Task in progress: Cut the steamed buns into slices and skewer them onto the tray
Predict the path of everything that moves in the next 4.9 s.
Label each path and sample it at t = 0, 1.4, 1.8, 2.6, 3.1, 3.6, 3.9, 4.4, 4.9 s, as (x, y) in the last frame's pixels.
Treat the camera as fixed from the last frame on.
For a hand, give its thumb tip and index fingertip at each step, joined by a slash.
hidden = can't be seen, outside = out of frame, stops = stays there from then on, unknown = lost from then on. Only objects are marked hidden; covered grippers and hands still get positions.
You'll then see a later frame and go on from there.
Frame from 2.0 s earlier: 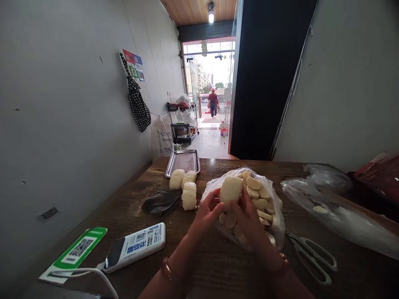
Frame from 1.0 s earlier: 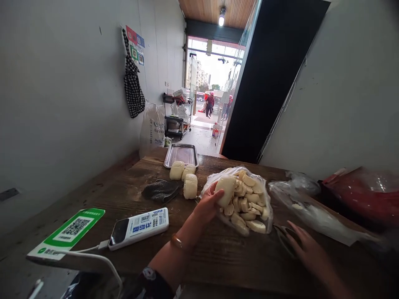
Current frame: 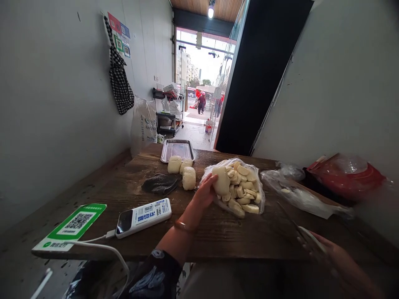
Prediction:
white steamed bun: (221, 180) (232, 190) (232, 191) (234, 192) (234, 192) (234, 194) (235, 192) (238, 186) (233, 187)
scissors with pale green handles: (304, 237) (265, 209) (262, 208) (263, 206) (260, 205) (259, 208) (260, 205) (260, 196) (253, 197)
left hand: (219, 175)/(221, 172) (234, 188)/(235, 182) (236, 189)/(236, 184) (234, 187)/(236, 184) (237, 189)/(237, 186) (237, 189)/(237, 188) (235, 186)/(237, 186) (243, 182)/(242, 182) (235, 182)/(235, 181)
right hand: (308, 236)/(303, 232) (264, 225)/(258, 199) (260, 223)/(253, 196) (261, 214)/(255, 200) (256, 220)/(248, 195) (256, 214)/(248, 201) (257, 214)/(251, 198) (255, 207)/(250, 189) (249, 205)/(243, 192)

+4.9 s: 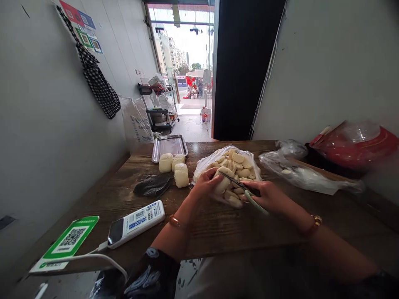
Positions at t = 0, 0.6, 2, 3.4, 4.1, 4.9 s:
scissors with pale green handles: (246, 189) (244, 190) (256, 194) (256, 193) (253, 194) (251, 193)
left hand: (225, 175)/(226, 173) (228, 178)/(228, 179) (228, 181)/(225, 168) (228, 179)/(229, 173) (232, 182)/(232, 178) (233, 182)/(233, 178)
right hand: (243, 197)/(237, 183) (240, 197)/(234, 186) (253, 211)/(244, 183) (252, 206)/(246, 183) (248, 204)/(243, 186) (244, 206)/(240, 183)

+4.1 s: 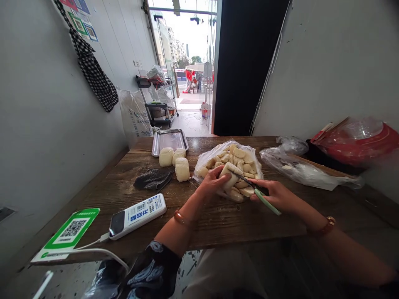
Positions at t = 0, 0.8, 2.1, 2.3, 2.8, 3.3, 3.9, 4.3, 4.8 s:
left hand: (233, 176)/(233, 173) (234, 176)/(234, 172) (225, 171)/(229, 166) (225, 170)/(228, 165) (228, 173)/(229, 166) (228, 174)/(228, 167) (227, 172)/(230, 168) (231, 175)/(232, 172) (231, 175)/(233, 174)

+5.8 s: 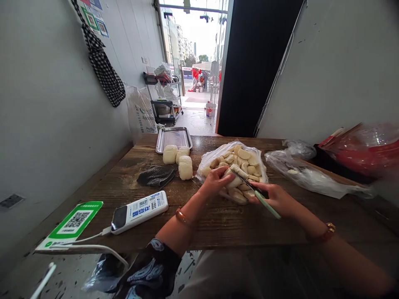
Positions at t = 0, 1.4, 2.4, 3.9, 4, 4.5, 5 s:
white steamed bun: (235, 176) (229, 170) (229, 171) (233, 173) stops
left hand: (237, 176)/(236, 176) (230, 171)/(230, 160) (232, 172)/(232, 163) (237, 176)/(236, 175) (237, 177)/(237, 175) (233, 171)/(233, 171) (235, 173)/(233, 171)
right hand: (248, 200)/(245, 183) (255, 205)/(251, 177) (254, 198)/(249, 185) (250, 198)/(246, 182) (251, 198)/(248, 183) (252, 202)/(248, 182) (246, 193)/(241, 180)

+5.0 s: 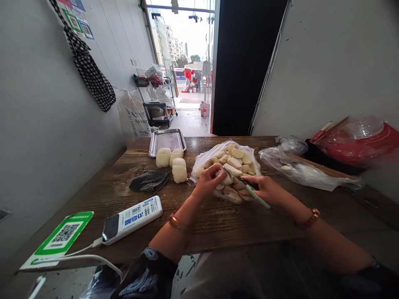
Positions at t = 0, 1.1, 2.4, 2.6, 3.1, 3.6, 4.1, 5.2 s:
white steamed bun: (229, 174) (219, 167) (222, 169) stops
left hand: (228, 173)/(227, 172) (219, 169)/(219, 160) (222, 171)/(221, 161) (219, 168)/(223, 163) (220, 169)/(222, 166) (219, 168)/(222, 168) (223, 171)/(224, 168) (221, 168)/(223, 170)
right hand: (240, 193)/(236, 180) (247, 198)/(245, 176) (244, 197)/(241, 183) (243, 195)/(240, 182) (243, 201)/(241, 179) (245, 204)/(241, 179) (245, 204)/(241, 180) (244, 201)/(241, 183)

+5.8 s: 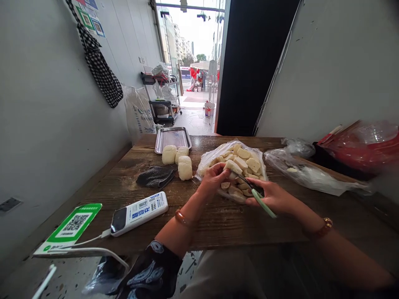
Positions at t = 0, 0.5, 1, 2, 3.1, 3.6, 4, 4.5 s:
left hand: (232, 171)/(232, 170) (232, 169)/(230, 170) (234, 173)/(233, 171) (221, 163)/(223, 160) (227, 168)/(227, 162) (228, 170)/(229, 164) (229, 169)/(229, 165) (226, 167)/(230, 164)
right hand: (245, 202)/(243, 180) (247, 194)/(243, 184) (246, 200)/(244, 182) (249, 190)/(249, 177) (247, 197)/(244, 175) (245, 198)/(243, 174) (246, 193)/(244, 177) (249, 192)/(246, 180)

